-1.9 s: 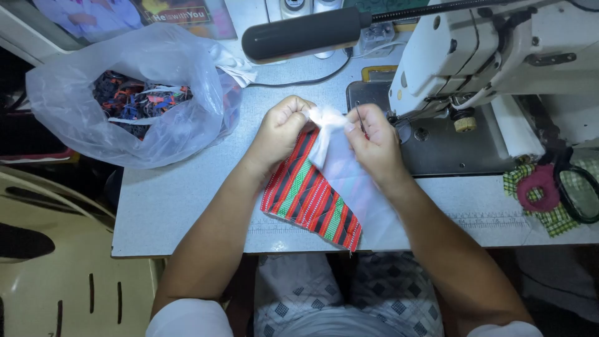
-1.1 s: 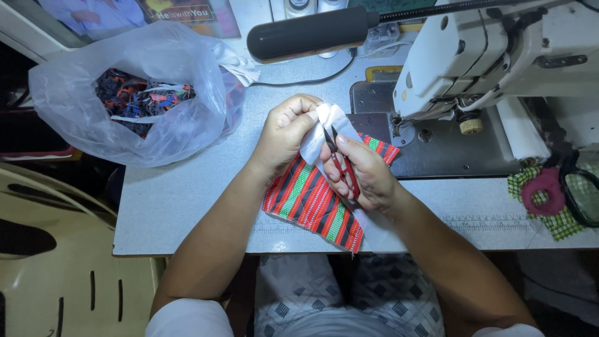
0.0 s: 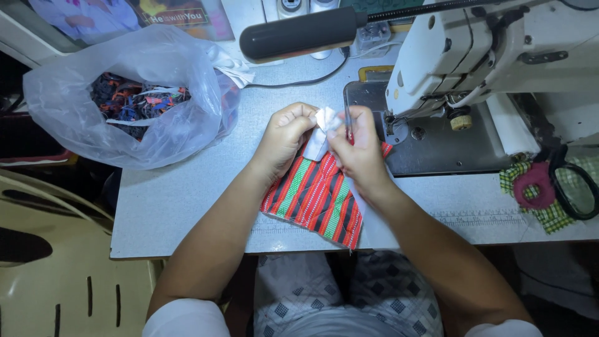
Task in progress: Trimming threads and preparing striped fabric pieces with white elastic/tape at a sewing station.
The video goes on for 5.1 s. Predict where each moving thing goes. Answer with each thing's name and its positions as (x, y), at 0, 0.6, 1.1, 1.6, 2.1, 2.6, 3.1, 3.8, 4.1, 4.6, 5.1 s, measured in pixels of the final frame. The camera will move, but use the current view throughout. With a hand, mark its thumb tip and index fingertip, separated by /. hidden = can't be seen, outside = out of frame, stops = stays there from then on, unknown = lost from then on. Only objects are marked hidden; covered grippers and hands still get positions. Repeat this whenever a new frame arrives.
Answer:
white fabric strip: (320, 137) (324, 134) (325, 137) (316, 128) (315, 133) (314, 133) (313, 133) (317, 139) (316, 134) (327, 154) (331, 159)
red thread snips: (349, 129) (343, 128) (354, 125) (342, 157) (341, 156) (342, 156) (342, 156) (342, 153) (347, 156) (346, 137) (355, 159)
left hand: (314, 121)/(316, 126) (321, 128)/(320, 135) (313, 119)/(315, 128) (310, 112)/(308, 117) (312, 118)/(314, 120) (312, 118)/(314, 120) (313, 119)/(315, 121) (318, 127)/(319, 129) (295, 111)/(295, 115) (306, 109)/(307, 115) (314, 115)/(310, 119)
right hand: (330, 133)/(338, 117) (329, 133)/(326, 135) (340, 126)/(338, 133) (343, 130)/(320, 140) (339, 130)/(319, 145) (339, 128)/(321, 147) (339, 129)/(321, 148) (336, 131)/(328, 153) (339, 128)/(326, 146) (328, 143)/(328, 128) (354, 121)/(337, 124)

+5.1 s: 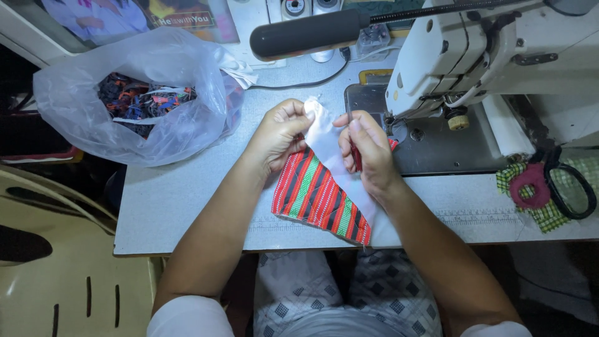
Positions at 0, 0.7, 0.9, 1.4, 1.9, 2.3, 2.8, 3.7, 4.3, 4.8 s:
white fabric strip: (332, 157) (346, 130) (345, 129) (354, 128) (357, 125) (360, 125) (361, 125) (327, 120) (327, 115) (344, 149)
red thread snips: (356, 157) (345, 159) (342, 161) (341, 156) (346, 158) (350, 163) (352, 164) (349, 157) (349, 156) (350, 182)
left hand: (315, 115)/(311, 119) (311, 109)/(307, 114) (311, 111)/(307, 113) (317, 113)/(311, 118) (322, 117)/(315, 121) (326, 124)/(319, 124) (320, 125)/(316, 125) (301, 111)/(307, 97) (292, 111)/(289, 85) (294, 130)/(307, 126)
right hand: (355, 120)/(338, 123) (337, 131)/(324, 148) (337, 134)/(320, 154) (337, 132)/(323, 152) (339, 129)/(326, 150) (338, 132)/(333, 154) (336, 132)/(334, 154) (338, 128)/(321, 135) (341, 127)/(325, 136) (332, 187)/(329, 169)

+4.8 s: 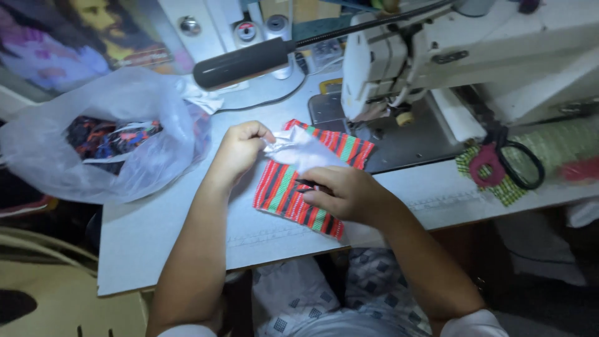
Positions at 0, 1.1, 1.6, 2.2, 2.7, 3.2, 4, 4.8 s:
white fabric strip: (314, 156) (324, 187) (322, 188) (326, 190) (326, 189) (328, 189) (305, 153) (323, 180)
red thread snips: (313, 186) hidden (444, 124) stops
left hand: (263, 145)/(275, 139) (289, 165)/(290, 158) (290, 165)/(291, 158) (291, 165)/(292, 159) (290, 165)/(291, 158) (293, 169)/(294, 161) (266, 126)/(252, 122) (291, 139)/(287, 133)
right hand: (304, 193)/(300, 177) (418, 149)/(409, 136) (404, 141)/(388, 140) (432, 150)/(416, 136) (391, 198)/(392, 176) (446, 232)/(437, 218) (149, 130)/(124, 143) (345, 219)/(351, 180)

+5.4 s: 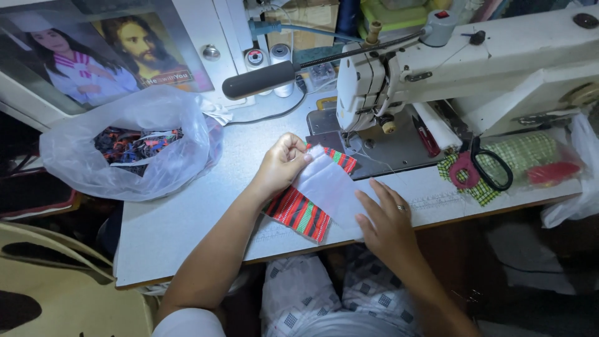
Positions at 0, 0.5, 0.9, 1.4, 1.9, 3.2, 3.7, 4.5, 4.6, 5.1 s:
white fabric strip: (332, 189) (314, 181) (324, 175) (327, 178) (333, 179) (345, 199) (333, 178) (371, 193) (372, 195) (363, 195)
left hand: (309, 157)/(303, 150) (287, 167)/(307, 155) (289, 180)/(305, 157) (312, 161)/(303, 161) (306, 155)/(297, 148) (325, 166)/(316, 151) (301, 120)/(285, 106) (307, 126)/(303, 114) (306, 129)/(303, 117) (310, 132)/(302, 120)
right hand: (359, 215)/(358, 194) (326, 207)/(332, 197) (344, 193)/(340, 200) (328, 203)/(338, 198) (365, 219)/(364, 212) (372, 248)/(389, 248) (364, 261)/(377, 244) (427, 294)/(439, 285) (435, 297)/(439, 286) (457, 264)/(459, 252)

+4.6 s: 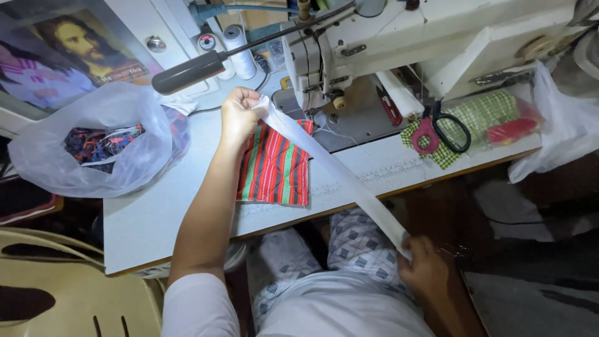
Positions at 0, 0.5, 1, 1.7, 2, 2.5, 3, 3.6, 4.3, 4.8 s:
white fabric strip: (334, 168) (324, 170) (305, 144) (304, 152) (303, 148) (289, 141) (275, 136) (270, 136) (276, 140) (282, 146)
left hand: (263, 111)/(258, 99) (267, 113)/(258, 102) (259, 108)/(247, 96) (256, 114)/(248, 103) (251, 109)/(243, 98) (245, 103)/(235, 93) (239, 103)/(229, 91) (246, 110)/(236, 94) (231, 102)/(220, 89) (246, 108)/(233, 93)
right hand: (401, 257)/(405, 247) (417, 226)/(421, 215) (362, 178)/(356, 174) (348, 199)/(344, 190) (361, 190)/(355, 184) (319, 168)/(328, 141) (270, 125)/(268, 123) (257, 117)/(259, 120) (294, 162)/(293, 141) (312, 180)/(313, 164)

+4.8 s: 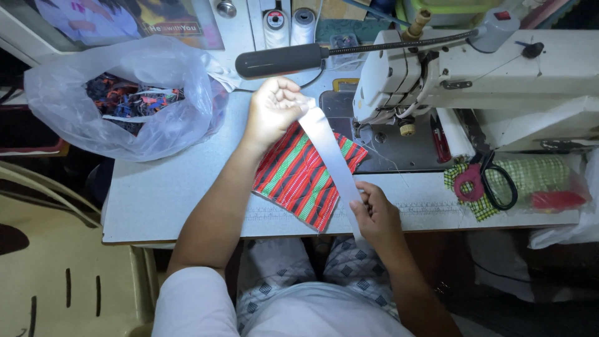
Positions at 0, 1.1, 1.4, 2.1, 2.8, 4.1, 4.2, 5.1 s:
white fabric strip: (334, 159) (354, 186) (357, 186) (391, 191) (361, 189) (356, 179) (355, 179) (357, 167)
red striped fabric square: (305, 175) (305, 175) (305, 175) (305, 175) (316, 190) (314, 188) (314, 187) (315, 175)
left hand: (309, 108)/(299, 89) (343, 145)/(341, 126) (348, 149)/(344, 129) (338, 153)/(341, 133) (346, 152)/(337, 150) (346, 142)/(348, 138) (344, 140)/(345, 136) (331, 122)/(331, 119)
right hand: (355, 202)/(359, 185) (350, 152)/(353, 149) (349, 150)/(352, 146) (400, 169)/(400, 173) (359, 148)/(355, 148) (354, 148)/(351, 149) (354, 151)/(352, 144) (361, 189)/(361, 177)

